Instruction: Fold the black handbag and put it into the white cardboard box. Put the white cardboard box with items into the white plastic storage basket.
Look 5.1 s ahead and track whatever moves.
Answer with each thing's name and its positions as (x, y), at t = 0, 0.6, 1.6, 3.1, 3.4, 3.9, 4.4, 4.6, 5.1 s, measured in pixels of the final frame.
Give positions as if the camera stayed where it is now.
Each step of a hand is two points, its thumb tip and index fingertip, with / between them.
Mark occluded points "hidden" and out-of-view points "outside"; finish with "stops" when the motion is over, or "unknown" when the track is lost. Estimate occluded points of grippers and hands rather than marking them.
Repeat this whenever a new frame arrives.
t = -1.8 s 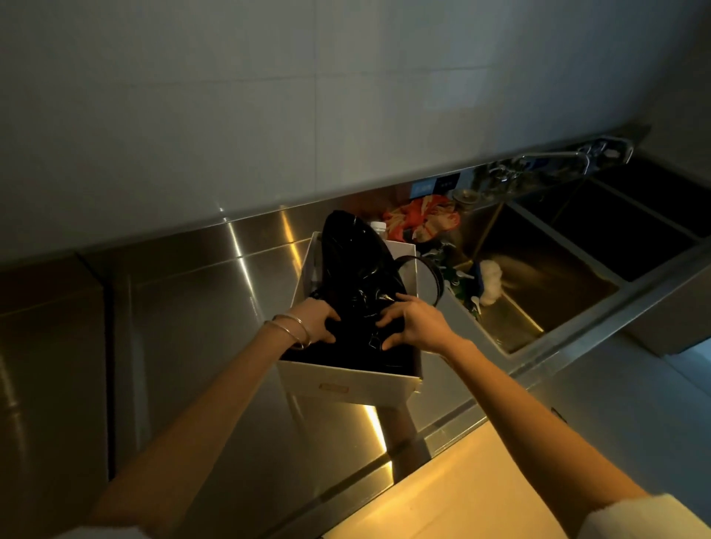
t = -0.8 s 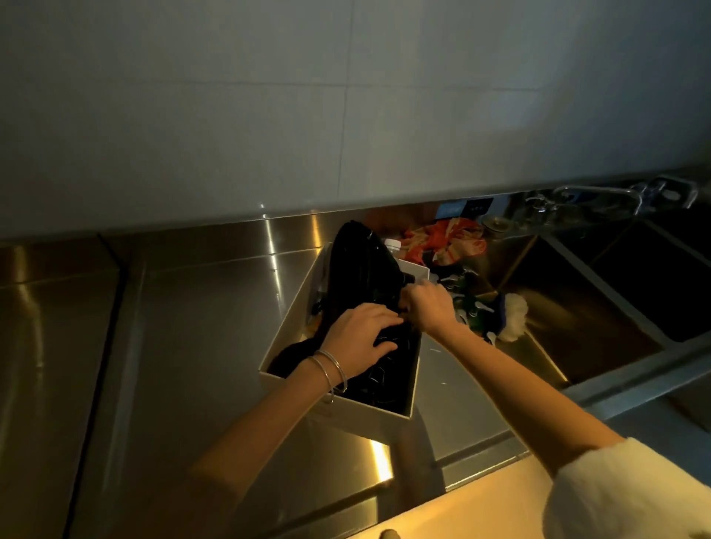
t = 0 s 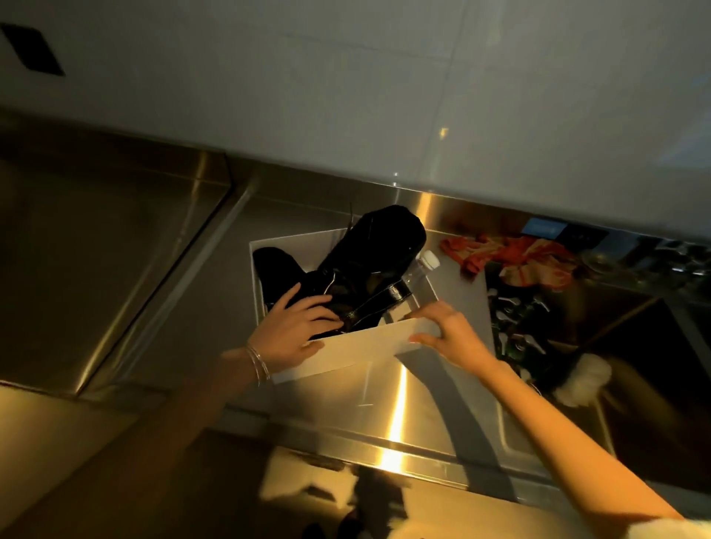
white cardboard box: (344, 306) (341, 317) (348, 317) (161, 319) (96, 319) outside outside outside outside
black handbag: (350, 276) (342, 286) (348, 281) (125, 240) (38, 235) outside outside outside outside
clear plastic bottle with white cap: (414, 276) (415, 286) (421, 275) (262, 194) (201, 188) outside outside outside outside
left hand: (326, 342)/(341, 323) (296, 374)/(298, 346) (290, 375)/(303, 350) (70, 404)/(49, 343) outside outside outside outside outside
right hand: (406, 338)/(408, 322) (395, 361)/(398, 329) (400, 345)/(401, 322) (252, 321)/(239, 273) (187, 323)/(172, 275) outside outside outside outside

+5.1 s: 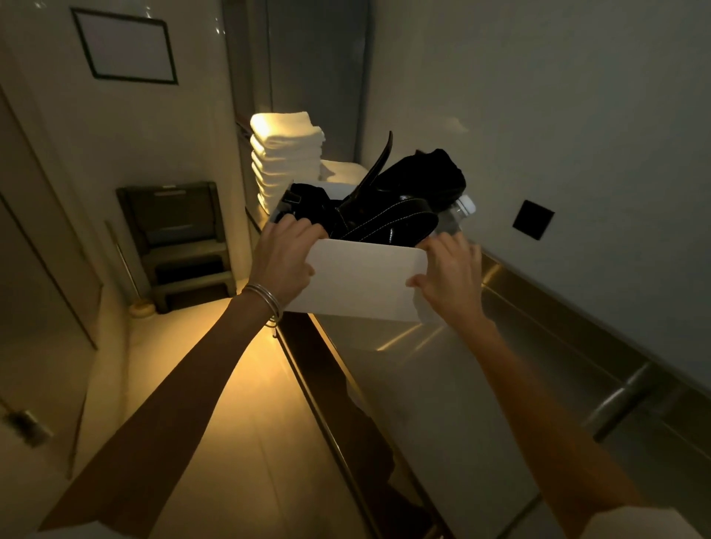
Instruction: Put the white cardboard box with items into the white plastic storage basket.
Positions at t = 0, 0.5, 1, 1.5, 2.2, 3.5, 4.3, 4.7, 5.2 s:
white cardboard box: (366, 255) (315, 204) (320, 187) (335, 173) (341, 182) (333, 200) (331, 195) (345, 192) (349, 192)
black handbag: (378, 206) (330, 168) (333, 157) (348, 150) (353, 164) (346, 193) (346, 189) (358, 185) (364, 184)
clear plastic bottle with white cap: (457, 213) (386, 175) (377, 163) (381, 152) (379, 162) (367, 172) (361, 168) (371, 164) (378, 165)
left hand: (312, 269)/(319, 240) (272, 213)/(280, 188) (285, 195)/(291, 173) (307, 185)/(315, 166) (328, 193)/(336, 181) (313, 206)/(317, 198) (324, 209)/(322, 205) (340, 205)/(338, 203) (345, 203)/(343, 200)
right hand: (406, 281)/(419, 248) (346, 227)/(358, 203) (346, 206)/(354, 184) (359, 191)/(366, 175) (375, 199)/(383, 187) (328, 213)/(333, 210) (328, 218)/(328, 211) (347, 212)/(347, 208) (351, 207)/(351, 205)

